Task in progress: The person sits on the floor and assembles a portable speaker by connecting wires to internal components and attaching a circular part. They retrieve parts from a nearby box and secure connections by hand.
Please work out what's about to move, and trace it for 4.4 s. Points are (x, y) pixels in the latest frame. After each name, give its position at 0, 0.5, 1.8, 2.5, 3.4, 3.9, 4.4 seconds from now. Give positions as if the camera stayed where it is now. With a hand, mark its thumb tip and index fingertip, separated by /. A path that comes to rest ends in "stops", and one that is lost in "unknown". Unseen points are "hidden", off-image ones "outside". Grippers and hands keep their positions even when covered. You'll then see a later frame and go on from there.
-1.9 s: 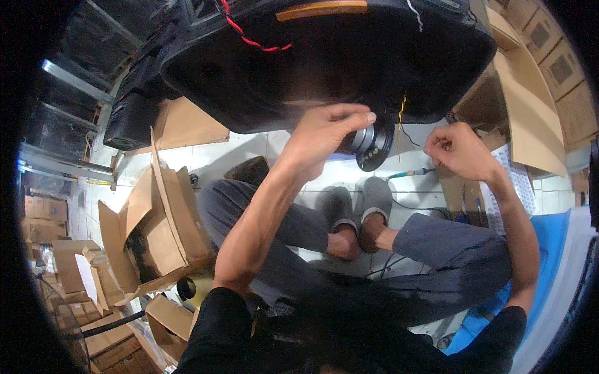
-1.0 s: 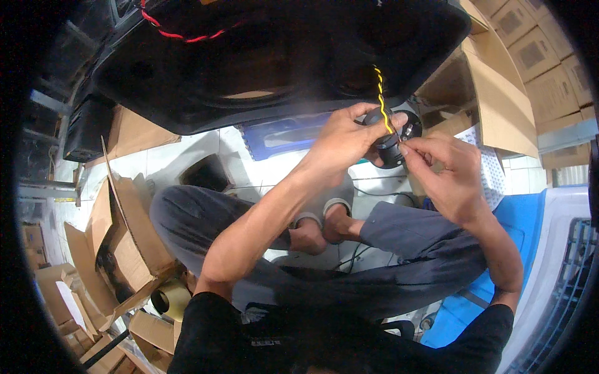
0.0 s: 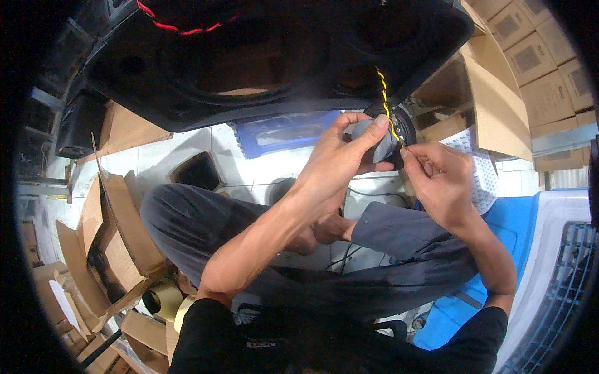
left hand: (382, 117)/(379, 124) (378, 127)/(380, 124) (391, 128)/(380, 126) (395, 128)/(382, 124) (394, 138)/(383, 131) (390, 125)/(383, 123) (396, 134)/(380, 128)
right hand: (406, 157)/(412, 155) (403, 163)/(408, 159) (406, 165)/(399, 155) (399, 159)/(405, 150) (409, 181)/(405, 164) (404, 156)/(403, 158) (404, 154)/(405, 149)

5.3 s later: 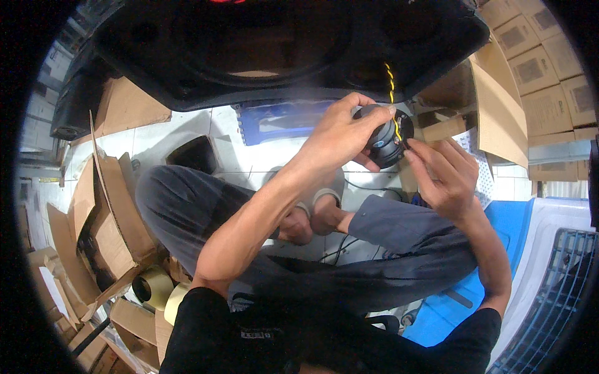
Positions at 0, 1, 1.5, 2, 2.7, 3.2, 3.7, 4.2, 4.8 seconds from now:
round black speaker driver: (385, 137) (382, 140) (385, 133) (386, 142) (378, 143) (379, 145) (381, 147) (377, 143) (376, 145)
yellow and black twisted wire: (392, 100) (391, 103) (393, 97) (387, 107) (373, 103) (376, 105) stops
left hand: (392, 108)/(383, 116) (390, 109)/(377, 123) (392, 104)/(377, 119) (403, 126)/(383, 130) (393, 128)/(376, 122) (396, 145)/(387, 127) (398, 151)/(389, 130) (399, 150)/(389, 126) (392, 153)/(392, 126)
right hand: (410, 158)/(414, 146) (397, 127)/(394, 128) (401, 119)/(397, 123) (394, 126)/(393, 123) (404, 155)/(404, 154) (404, 155)/(406, 158) (405, 161)/(406, 160) (402, 158)/(398, 152) (402, 162)/(403, 154)

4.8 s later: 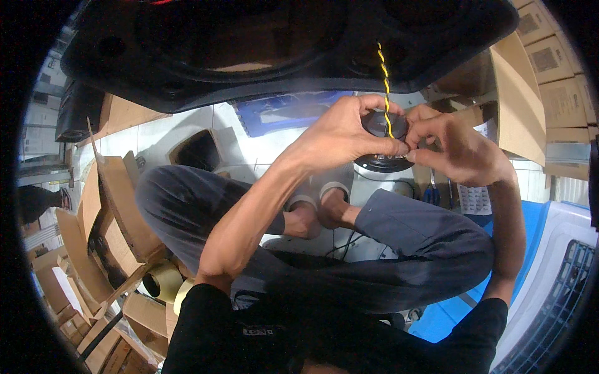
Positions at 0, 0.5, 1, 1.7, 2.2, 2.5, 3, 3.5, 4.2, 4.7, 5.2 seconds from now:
left hand: (402, 152)/(402, 119) (410, 155)/(403, 121) (406, 141)/(394, 118) (402, 134)/(394, 117) (403, 127)/(395, 108) (404, 140)/(395, 115) (404, 148)/(395, 118) (396, 156)/(397, 116) (390, 148)/(395, 111) (386, 145)/(394, 110) (388, 143)/(390, 115)
right hand: (412, 161)/(414, 153) (415, 148)/(417, 134) (418, 160)/(416, 142) (423, 149)/(423, 141) (420, 142)/(421, 143) (421, 153)/(420, 152) (412, 161)/(411, 155) (408, 164)/(407, 158) (406, 151)/(406, 150) (407, 149)/(408, 150) (405, 146)/(407, 147)

